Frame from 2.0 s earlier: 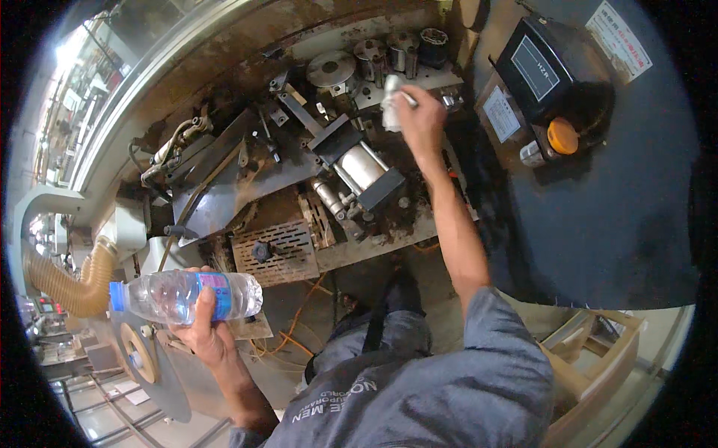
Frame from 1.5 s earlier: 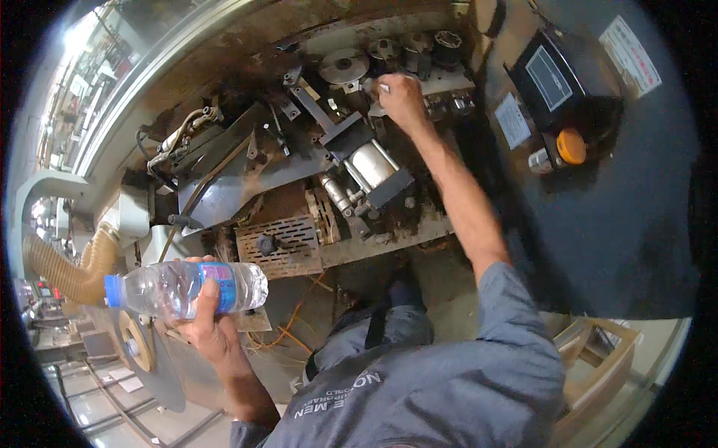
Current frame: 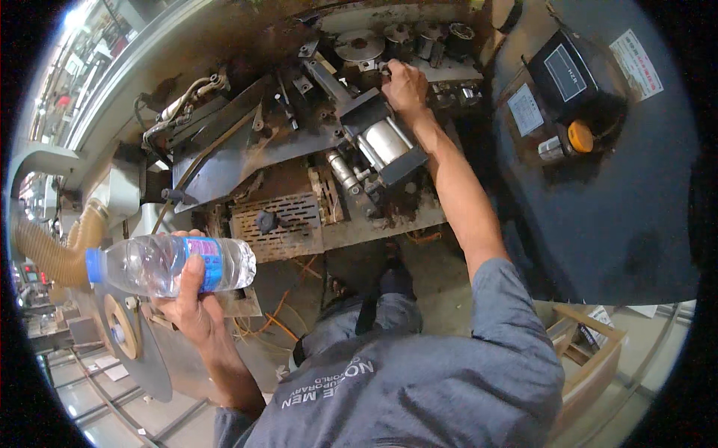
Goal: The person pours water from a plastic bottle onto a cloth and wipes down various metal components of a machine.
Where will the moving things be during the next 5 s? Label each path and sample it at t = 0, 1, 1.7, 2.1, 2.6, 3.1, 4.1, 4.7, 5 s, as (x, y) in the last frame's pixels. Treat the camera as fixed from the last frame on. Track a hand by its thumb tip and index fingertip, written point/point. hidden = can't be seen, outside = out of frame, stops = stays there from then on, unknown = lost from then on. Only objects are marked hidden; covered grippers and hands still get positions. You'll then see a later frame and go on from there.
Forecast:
clear plastic water bottle with blue cap: (171, 265) (169, 255) (162, 246) (163, 242) (163, 247) (161, 254) (183, 239) (182, 261) (182, 258)
small white cloth: (384, 74) (384, 74) (381, 72) (382, 71) (383, 70) (386, 56) (404, 69) (401, 82) (451, 228)
left hand: (194, 260)/(164, 237) (193, 251)/(160, 225) (182, 241)/(158, 216) (183, 238)/(159, 213) (182, 243)/(158, 216) (183, 248)/(155, 226) (209, 235)/(176, 211) (199, 261)/(168, 238) (194, 252)/(180, 234)
right hand: (389, 79)/(389, 69) (386, 79)/(385, 73) (383, 81)/(387, 71) (384, 81)/(389, 72) (386, 77)/(388, 69) (390, 60)/(392, 56) (411, 67)/(411, 68) (414, 81)/(413, 75) (460, 226)/(458, 218)

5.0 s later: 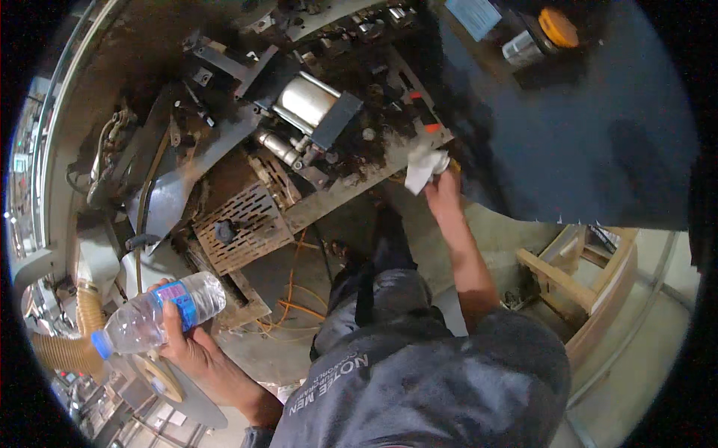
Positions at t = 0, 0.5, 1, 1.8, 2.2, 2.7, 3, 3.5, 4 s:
clear plastic water bottle with blue cap: (159, 315) (175, 315) (171, 320) (163, 314) (160, 330) (151, 318) (141, 308) (151, 309) (149, 309)
small white cloth: (425, 167) (418, 154) (285, 24) (287, 33) (289, 27) (296, 23) (300, 20) (298, 31) (310, 24)
left hand: (165, 305)/(148, 291) (196, 305)/(153, 293) (191, 304)/(153, 297) (178, 300)/(145, 290) (176, 314)/(137, 306) (165, 302)/(129, 290) (158, 291)/(120, 281) (164, 296)/(134, 289) (172, 297)/(135, 287)
right hand: (434, 162)/(429, 153) (432, 141)/(431, 133) (287, 24)/(286, 17) (294, 38)/(288, 30) (298, 32)/(296, 25) (302, 28)/(304, 25) (306, 25)/(309, 22) (313, 31)/(320, 28) (322, 27)/(329, 25)

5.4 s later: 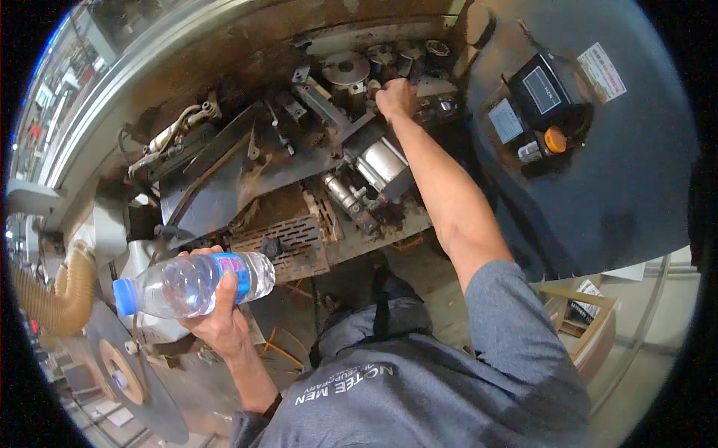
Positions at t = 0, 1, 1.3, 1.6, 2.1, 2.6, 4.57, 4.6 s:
clear plastic water bottle with blue cap: (194, 286) (204, 267) (203, 257) (202, 253) (207, 249) (242, 299) (220, 342) (222, 340)
small white cloth: (374, 87) (365, 95) (367, 93) (367, 93) (366, 92) hidden (459, 132) (452, 128)
left hand: (230, 275)/(184, 255) (232, 258)/(187, 241) (228, 248)/(192, 228) (226, 245)/(191, 225) (235, 239)/(197, 220) (279, 290)/(241, 283) (247, 328)/(214, 321) (249, 326)/(216, 318)
right hand: (382, 92)/(385, 91) (369, 98)/(373, 96) (370, 96)/(375, 95) (370, 94)/(376, 94) (373, 99)/(375, 94) (384, 95)/(384, 87) (464, 126)/(458, 121) (459, 122)/(453, 119)

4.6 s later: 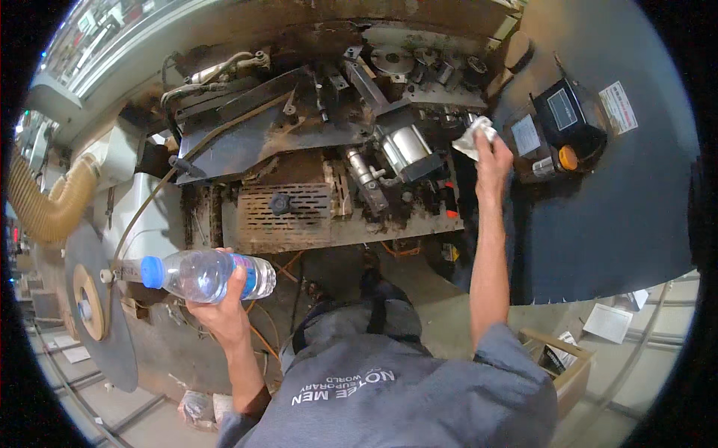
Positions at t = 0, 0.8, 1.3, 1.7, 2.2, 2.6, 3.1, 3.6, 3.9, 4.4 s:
clear plastic water bottle with blue cap: (208, 277) (218, 271) (210, 266) (212, 266) (214, 262) (223, 275) (218, 265) (213, 262) (216, 269) (216, 274)
small white cloth: (475, 137) (404, 100) (403, 91) (404, 84) (410, 83) (405, 90) (403, 93) (400, 93) (409, 80) (414, 84)
left hand: (240, 269)/(208, 253) (242, 257)/(211, 247) (237, 256)/(201, 246) (238, 254)/(197, 243) (242, 250)/(200, 236) (253, 257)/(219, 253) (246, 254)/(209, 242) (244, 250)/(207, 238) (248, 256)/(210, 244) (254, 262)/(215, 250)
right hand: (482, 132)/(477, 129) (411, 107)/(411, 102) (407, 95)/(404, 88) (411, 86)/(410, 82) (417, 78)/(420, 80) (408, 93)/(411, 88) (410, 95)/(408, 94) (408, 92)/(408, 87) (415, 86)/(412, 84) (419, 87)/(419, 88)

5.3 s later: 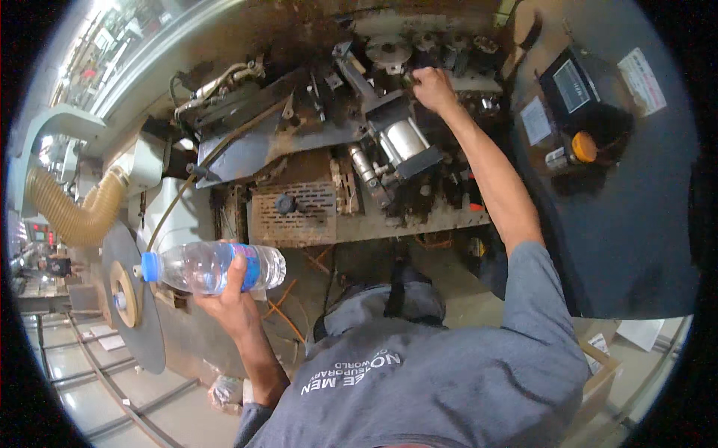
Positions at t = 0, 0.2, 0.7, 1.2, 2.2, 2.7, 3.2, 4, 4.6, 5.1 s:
clear plastic water bottle with blue cap: (213, 268) (213, 267) (213, 266) (210, 280) (228, 258) (233, 263) (244, 234) (224, 255) (226, 239) (228, 233)
small white cloth: (411, 80) (419, 71) (418, 76) (427, 96) (427, 119) (358, 131) (338, 133) (279, 181) (265, 192) (266, 188)
left hand: (237, 257)/(205, 244) (239, 256)/(207, 244) (241, 254)/(209, 241) (233, 270)/(197, 254) (262, 249)/(226, 236) (271, 258)/(236, 246) (291, 237)/(255, 212) (264, 261)/(230, 233) (243, 256)/(222, 229) (230, 248)/(216, 226)
right hand: (415, 83)/(415, 82) (422, 72)/(424, 73) (416, 74)/(424, 78) (428, 97)/(426, 97) (434, 132)/(428, 106) (372, 110)/(364, 88) (348, 146)/(333, 133) (283, 182)/(274, 180) (264, 191)/(261, 187) (271, 192)/(262, 185)

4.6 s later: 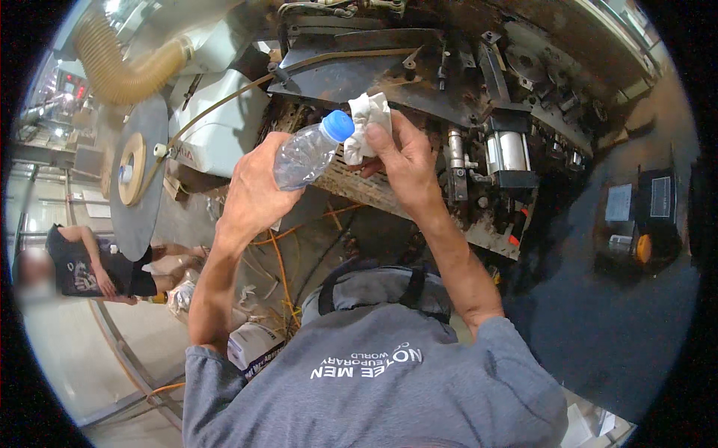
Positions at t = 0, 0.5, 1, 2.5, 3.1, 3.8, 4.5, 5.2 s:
clear plastic water bottle with blue cap: (304, 156) (309, 149) (304, 147) (219, 158) (232, 144) (248, 161) stops
small white cloth: (368, 127) (369, 124) (367, 126) hidden hidden (550, 124) (534, 87) (534, 91)
left hand: (305, 182)/(294, 143) (292, 167)/(288, 137) (274, 166)/(280, 135) (239, 154)/(206, 156) (249, 149)/(229, 151) (263, 177)/(258, 173) (243, 214)/(248, 212) (310, 175)/(309, 170)
right hand: (371, 126)/(363, 120) (374, 131)/(364, 118) (372, 131)/(360, 119) (540, 110)/(541, 97) (570, 129)/(571, 117) (544, 127)/(547, 115) (532, 98)/(532, 91) (527, 103)/(529, 96)

